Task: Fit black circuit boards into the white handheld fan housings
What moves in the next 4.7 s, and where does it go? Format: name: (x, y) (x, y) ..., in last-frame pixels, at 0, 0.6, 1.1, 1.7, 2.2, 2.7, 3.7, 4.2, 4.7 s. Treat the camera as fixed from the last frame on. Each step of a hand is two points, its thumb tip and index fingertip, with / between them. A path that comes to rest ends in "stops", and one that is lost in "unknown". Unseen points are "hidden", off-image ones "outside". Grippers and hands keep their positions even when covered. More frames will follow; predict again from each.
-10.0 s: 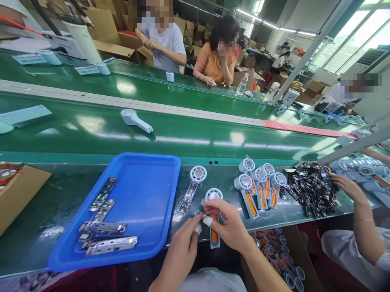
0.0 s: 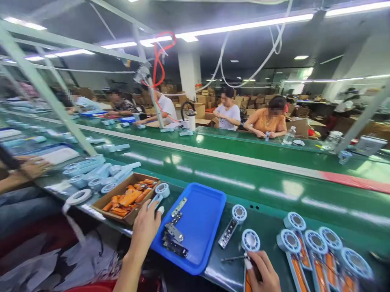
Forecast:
white fan housing with orange battery: (250, 255) (248, 256) (247, 256) (248, 255) (247, 251) (247, 251) (249, 255) (244, 252) (242, 244)
black circuit board: (233, 259) (233, 258) (236, 256) (233, 256) (235, 252) (236, 253) (237, 256) (257, 286) (266, 271)
left hand: (156, 208)/(158, 202) (233, 259)/(238, 255) (227, 262)/(239, 252) (232, 259)/(234, 253) (233, 259)/(237, 250) (233, 260)/(239, 251) (237, 256)/(243, 256) (241, 266)/(245, 263) (246, 249)/(247, 244)
right hand: (248, 259)/(243, 253) (253, 266)/(248, 252) (256, 262)/(249, 251) (248, 256)/(241, 252) (250, 255)/(238, 248) (248, 252)/(239, 245) (246, 250)/(240, 249) (248, 259)/(244, 256) (254, 260)/(251, 248)

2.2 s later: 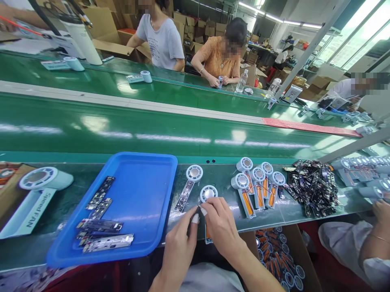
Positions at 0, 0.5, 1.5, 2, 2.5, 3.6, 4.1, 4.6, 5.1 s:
white fan housing with orange battery: (208, 207) (208, 207) (210, 211) (205, 208) (203, 202) (199, 204) (199, 203) (201, 203) (203, 203)
black circuit board: (196, 213) (197, 212) (198, 216) (218, 232) (226, 219) (216, 225) (214, 219) (211, 217) (213, 214)
left hand: (194, 220)/(198, 209) (195, 220)/(200, 209) (199, 216)/(204, 212) (203, 220)/(207, 214) (207, 206)/(208, 199) (192, 210)/(195, 196) (198, 205)/(201, 200) unknown
right hand: (211, 209)/(199, 208) (209, 207)/(199, 205) (207, 207)/(201, 209) (210, 215)/(206, 212) (216, 215)/(212, 205) (209, 210)/(212, 230) (210, 218)/(206, 210) (214, 223)/(211, 207) (222, 226)/(216, 205)

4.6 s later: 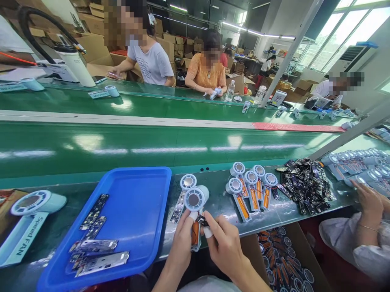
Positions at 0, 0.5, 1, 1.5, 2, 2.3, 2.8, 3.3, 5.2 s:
white fan housing with orange battery: (195, 211) (198, 211) (198, 206) (209, 206) (213, 198) (212, 199) (212, 196) (213, 198) (212, 191)
black circuit board: (205, 224) (207, 221) (203, 223) (212, 220) (217, 207) (216, 210) (215, 205) (216, 210) (216, 203)
right hand: (209, 230)/(204, 213) (217, 232)/(209, 211) (206, 235)/(202, 206) (208, 236)/(212, 206) (218, 217)/(217, 198) (218, 221)/(215, 202) (220, 221)/(214, 207) (214, 220)/(212, 203) (210, 208)/(210, 194)

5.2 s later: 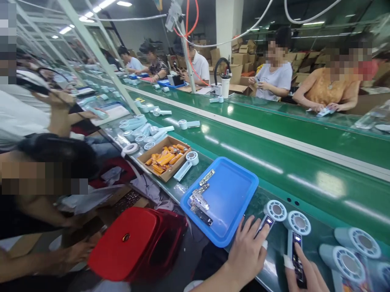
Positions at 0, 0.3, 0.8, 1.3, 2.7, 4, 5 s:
white fan housing with orange battery: (297, 239) (325, 248) (318, 245) (310, 174) outside stops
white fan housing with circuit board: (270, 221) (278, 225) (284, 230) (294, 169) (377, 205) stops
black circuit board: (299, 260) (326, 268) (316, 256) (310, 180) outside stops
black circuit board: (207, 177) (207, 177) (207, 177) (207, 177) hidden (277, 224) (259, 250)
white fan housing with orange battery: (347, 272) (347, 272) (347, 272) (347, 272) (338, 269) (283, 265) (286, 261)
white fan housing with orange battery: (363, 247) (363, 247) (363, 247) (363, 247) (363, 247) (319, 253) (323, 255)
left hand: (260, 244)/(269, 225) (257, 243)/(267, 227) (255, 245)/(261, 227) (257, 245)/(266, 240) unknown
right hand: (289, 259)/(294, 240) (292, 265)/(295, 244) (269, 247)/(280, 237) (289, 176)/(297, 175) (313, 246)/(340, 240) (329, 268)/(317, 252) (284, 274)/(274, 262)

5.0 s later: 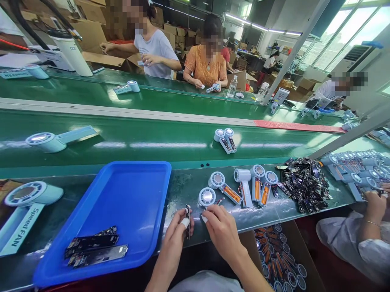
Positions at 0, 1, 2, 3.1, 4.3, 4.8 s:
black circuit board: (188, 219) (185, 223) (193, 220) (188, 222) (189, 219) (197, 220)
white fan housing with orange battery: (207, 208) (206, 215) (206, 212) (204, 215) stops
left hand: (187, 218)/(190, 212) (192, 219)/(192, 221) (189, 227)/(198, 225) (185, 228)/(189, 216) (192, 222)/(192, 213) (193, 230)/(197, 219)
right hand: (209, 217)/(200, 216) (204, 218)/(197, 220) (205, 216)/(196, 216) (217, 208)/(208, 203) (205, 214)/(196, 215) (205, 216)/(199, 219)

